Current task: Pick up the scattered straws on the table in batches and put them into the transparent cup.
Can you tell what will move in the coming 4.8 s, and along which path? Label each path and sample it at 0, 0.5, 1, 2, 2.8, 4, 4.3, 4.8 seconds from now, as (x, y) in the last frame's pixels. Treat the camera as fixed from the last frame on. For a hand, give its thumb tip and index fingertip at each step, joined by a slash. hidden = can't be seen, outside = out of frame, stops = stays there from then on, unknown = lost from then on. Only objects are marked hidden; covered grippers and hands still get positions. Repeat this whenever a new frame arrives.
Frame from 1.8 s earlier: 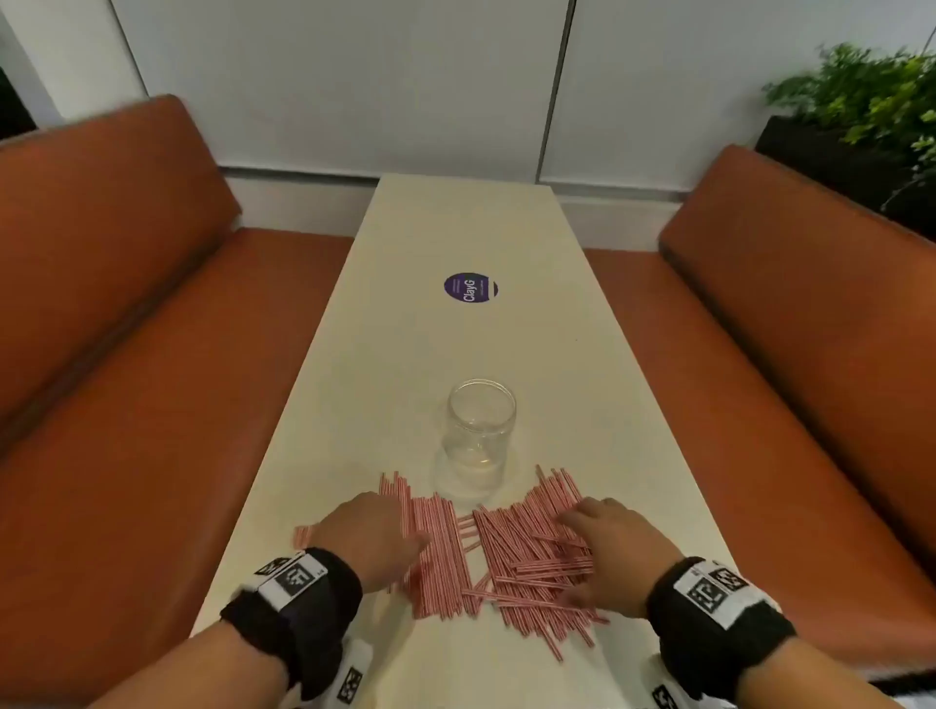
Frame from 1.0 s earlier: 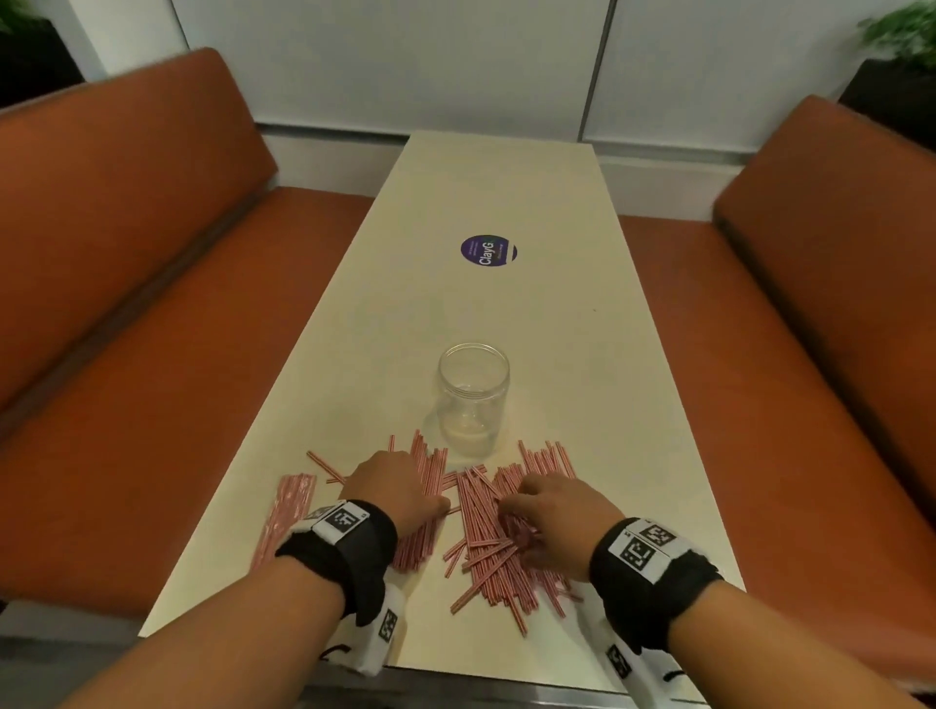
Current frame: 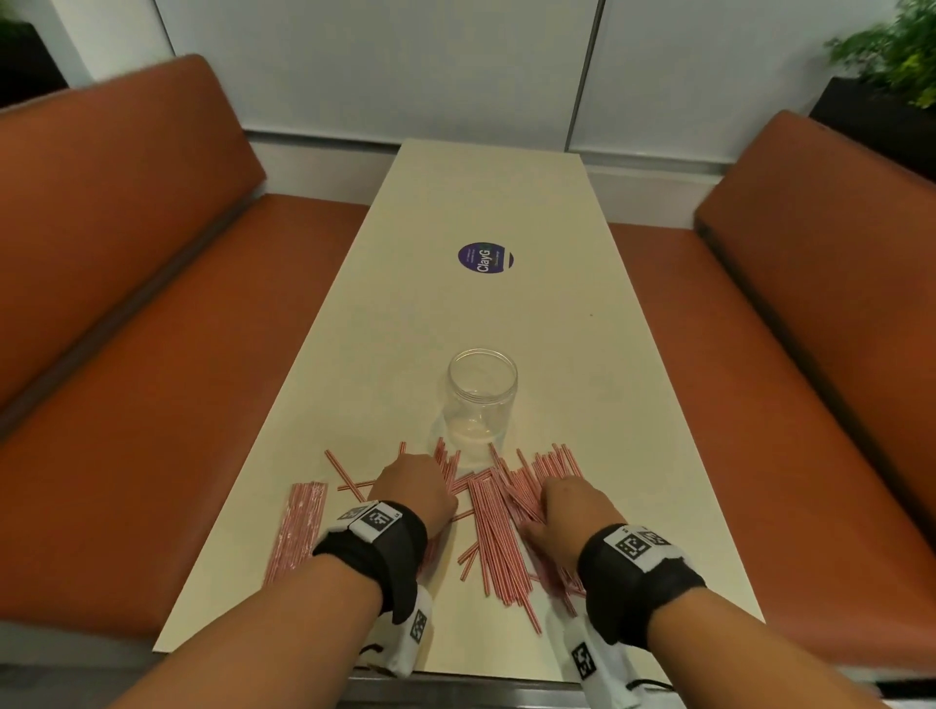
bunch of red straws: (442, 482) (439, 475) (413, 447) (487, 389) hidden hidden hidden hidden
bunch of red straws: (544, 490) (537, 485) (552, 452) (564, 375) (483, 369) hidden hidden hidden
bunch of red straws: hidden hidden hidden hidden hidden (446, 468) (430, 454) (471, 302)
bunch of red straws: hidden hidden hidden hidden hidden (543, 488) (557, 466) (573, 407)
left hand: (447, 494)/(431, 499) (434, 490)/(429, 496) (417, 455)/(412, 461) (500, 345)/(501, 326) (499, 406)/(461, 356) (434, 485)/(433, 494) (422, 471)/(424, 480) (478, 293)/(492, 298)
right hand: (515, 520)/(537, 504) (538, 498)/(543, 496) (557, 488)/(555, 479) (552, 362)/(545, 373) (489, 319)/(475, 320) (543, 496)/(551, 493) (557, 484)/(561, 485) (571, 413)/(569, 421)

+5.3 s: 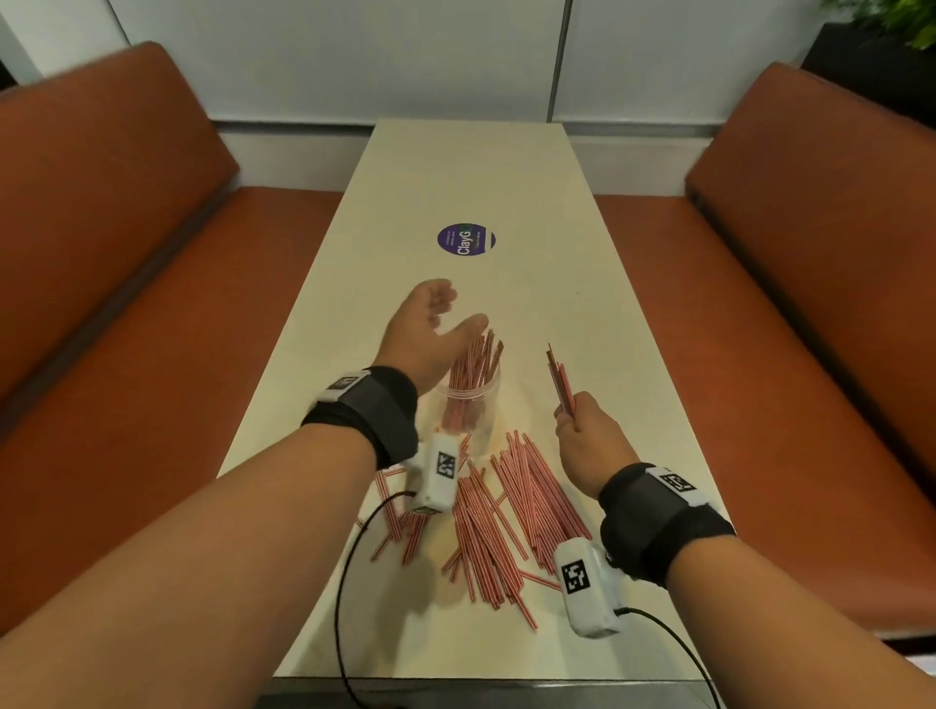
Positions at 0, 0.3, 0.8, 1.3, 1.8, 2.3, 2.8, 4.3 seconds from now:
transparent cup: (468, 403) (461, 392) (455, 386) (467, 398) stops
bunch of red straws: (566, 398) (558, 365) (476, 318) hidden hidden hidden hidden hidden
bunch of red straws: hidden hidden hidden hidden hidden (418, 486) (420, 486) (393, 454)
bunch of red straws: hidden hidden hidden hidden hidden (518, 492) (518, 494) (542, 428)
left hand: (483, 320)/(450, 285) (481, 426)/(441, 351) (482, 408)/(449, 350) (414, 412)/(396, 363) (355, 477)/(358, 486) (446, 481)/(400, 470) (464, 526)/(408, 495) (391, 463)/(396, 470)
right hand: (560, 407)/(557, 418) (544, 368)/(538, 384) (466, 316)/(451, 318) (484, 287)/(476, 285) (567, 481)/(577, 482) (485, 519)/(539, 486) (491, 523)/(530, 476) (546, 462)/(551, 450)

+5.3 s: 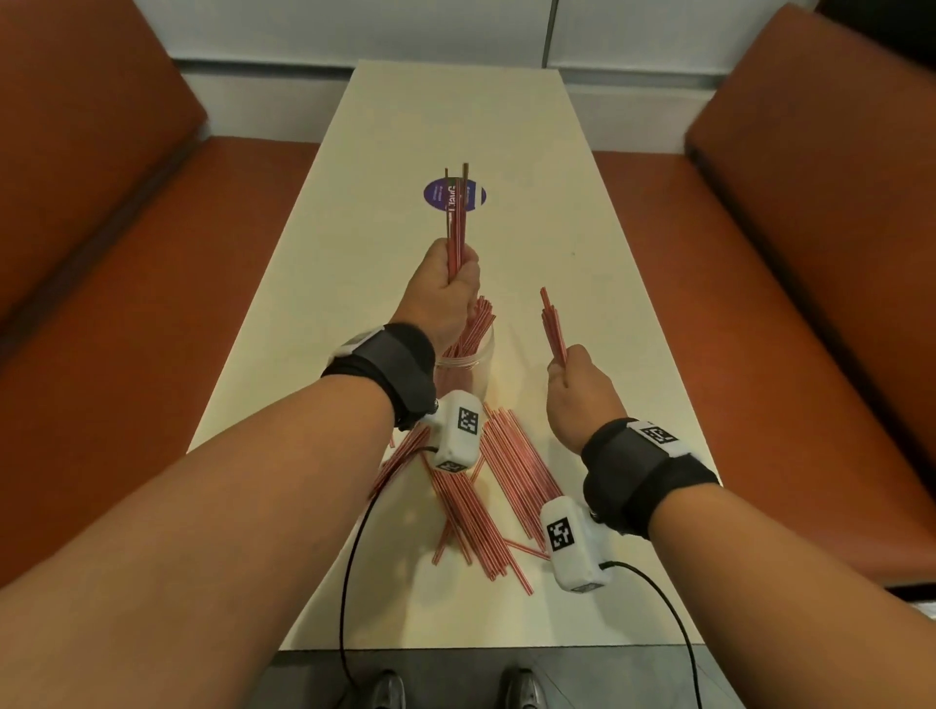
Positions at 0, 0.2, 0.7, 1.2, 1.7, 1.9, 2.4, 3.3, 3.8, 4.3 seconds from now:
transparent cup: (465, 365) (465, 365) (465, 365) (449, 353) (452, 356) (443, 359) (453, 359) stops
bunch of red straws: (456, 249) (455, 285) hidden hidden hidden hidden hidden hidden hidden hidden
bunch of red straws: (559, 348) (554, 344) (539, 338) (474, 264) hidden hidden hidden hidden hidden hidden
bunch of red straws: hidden hidden hidden hidden hidden hidden (380, 408) (409, 444) (406, 431) (370, 394)
bunch of red straws: hidden hidden hidden hidden hidden hidden hidden (499, 462) (518, 443) (542, 403)
left hand: (468, 264)/(478, 264) (466, 271)/(474, 268) (449, 260)/(450, 249) (476, 369)/(434, 302) (462, 370)/(424, 300) (461, 367)/(425, 299) (395, 406)/(375, 401) (398, 460)/(389, 475) (384, 457)/(390, 455) (366, 422)/(364, 421)
right hand: (554, 361)/(551, 367) (548, 357)/(547, 362) (535, 349)/(532, 357) (462, 263)/(446, 266) (492, 253)/(495, 230) (445, 303)/(449, 279) (528, 396)/(533, 387) (489, 480)/(511, 458) (524, 471)/(530, 457) (548, 442)/(552, 427)

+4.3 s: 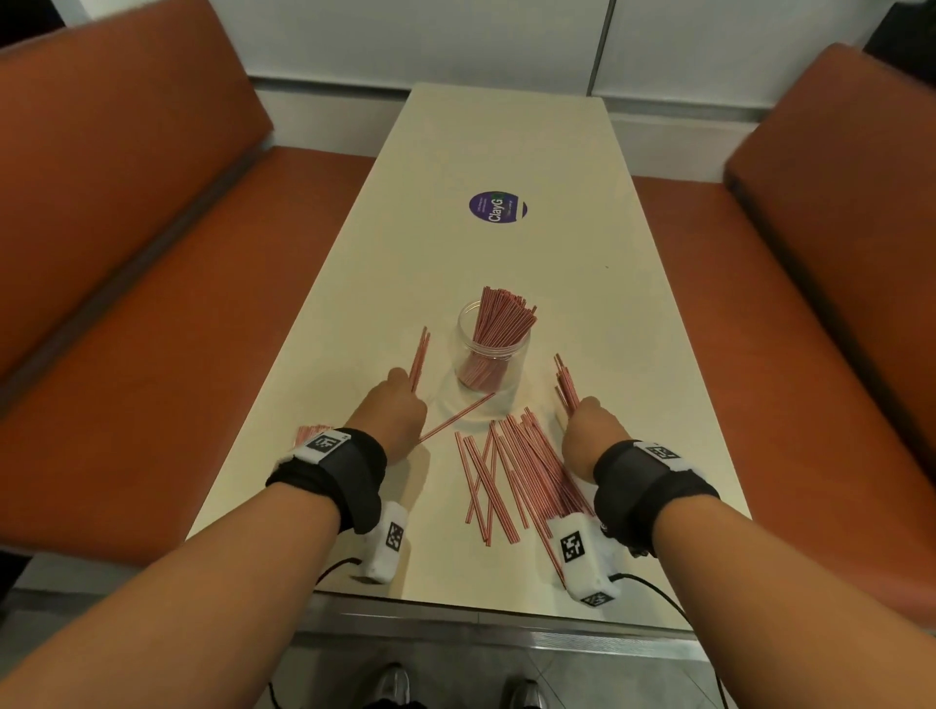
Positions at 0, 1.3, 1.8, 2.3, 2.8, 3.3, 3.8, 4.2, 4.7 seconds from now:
bunch of red straws: (570, 398) (533, 228) (503, 283) (491, 305) hidden hidden hidden hidden hidden
bunch of red straws: hidden hidden hidden hidden hidden (485, 486) (479, 484) (471, 447) (455, 431)
bunch of red straws: hidden hidden hidden hidden hidden (542, 466) (532, 462) (538, 455) (540, 438)
left hand: (408, 399)/(407, 399) (507, 362)/(475, 302) (506, 360)/(478, 302) (500, 362)/(496, 307) (501, 360)/(482, 306) (434, 366)/(437, 362) (489, 461)/(453, 441) (486, 471)/(458, 440) (430, 453)/(433, 449)
right hand: (574, 434)/(578, 422) (511, 234)/(510, 238) (493, 259)/(488, 252) (456, 307)/(476, 255) (471, 296)/(474, 276) (563, 340)/(570, 339) (507, 468)/(545, 453) (530, 482)/(553, 461) (551, 461)/(556, 453)

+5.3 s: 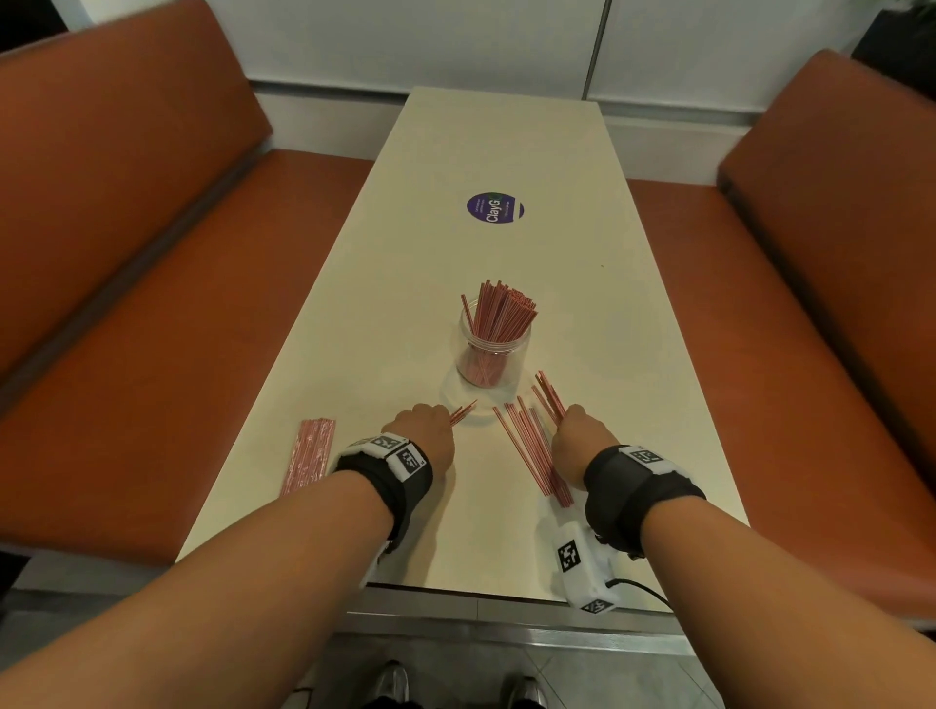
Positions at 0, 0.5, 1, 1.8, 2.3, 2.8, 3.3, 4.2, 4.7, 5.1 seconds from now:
bunch of red straws: (455, 418) (463, 418) (479, 321) hidden hidden hidden hidden hidden hidden hidden
bunch of red straws: (557, 409) (558, 403) (574, 385) (596, 325) (509, 261) (500, 314) hidden hidden hidden hidden
bunch of red straws: hidden hidden hidden hidden hidden hidden hidden (535, 453) (473, 429) (466, 424)
left hand: (433, 433)/(433, 423) (446, 427)/(442, 422) (491, 323)/(499, 331) (488, 287)/(446, 256) (498, 360)/(458, 307) (510, 349)/(479, 279) (507, 356)/(485, 282) (542, 433)/(513, 425) (467, 444)/(450, 449) (449, 438)/(443, 439)
right hand: (559, 437)/(562, 431) (560, 423)/(562, 425) (576, 403)/(576, 407) (577, 315)/(572, 331) (496, 259)/(483, 257) (507, 271)/(528, 249) (496, 290)/(492, 271) (545, 417)/(550, 427) (519, 442)/(546, 430) (490, 447)/(525, 440)

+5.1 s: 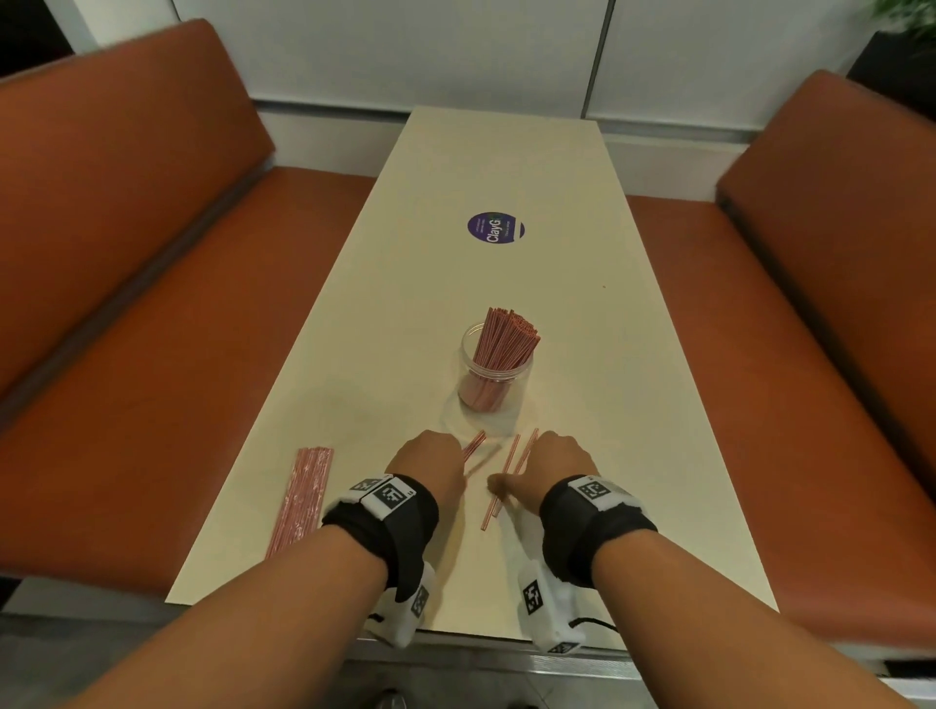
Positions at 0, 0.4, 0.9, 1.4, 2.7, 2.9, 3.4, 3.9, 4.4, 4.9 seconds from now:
bunch of red straws: (467, 453) (467, 463) (473, 459) (485, 459) (480, 289) (493, 270) hidden hidden hidden hidden
small bunch of red straws: (512, 472) (522, 459) (512, 461) (510, 454) (579, 373) (584, 356) (580, 344) (489, 327) hidden hidden
left hand: (449, 468)/(443, 469) (446, 484)/(437, 470) (445, 471)/(443, 468) (462, 466)/(460, 455) (492, 289)/(504, 303) (505, 273)/(521, 273) (521, 285)/(513, 269) (504, 385)/(473, 324) (475, 382)/(448, 318) (332, 509)/(285, 511)
right hand: (492, 478)/(528, 469) (536, 477)/(538, 482) (534, 476)/(532, 480) (529, 464)/(524, 464) (571, 378)/(567, 398) (578, 357)/(570, 379) (565, 344)/(556, 366) (501, 298)/(484, 287) (477, 379)/(540, 324) (467, 375)/(510, 334)

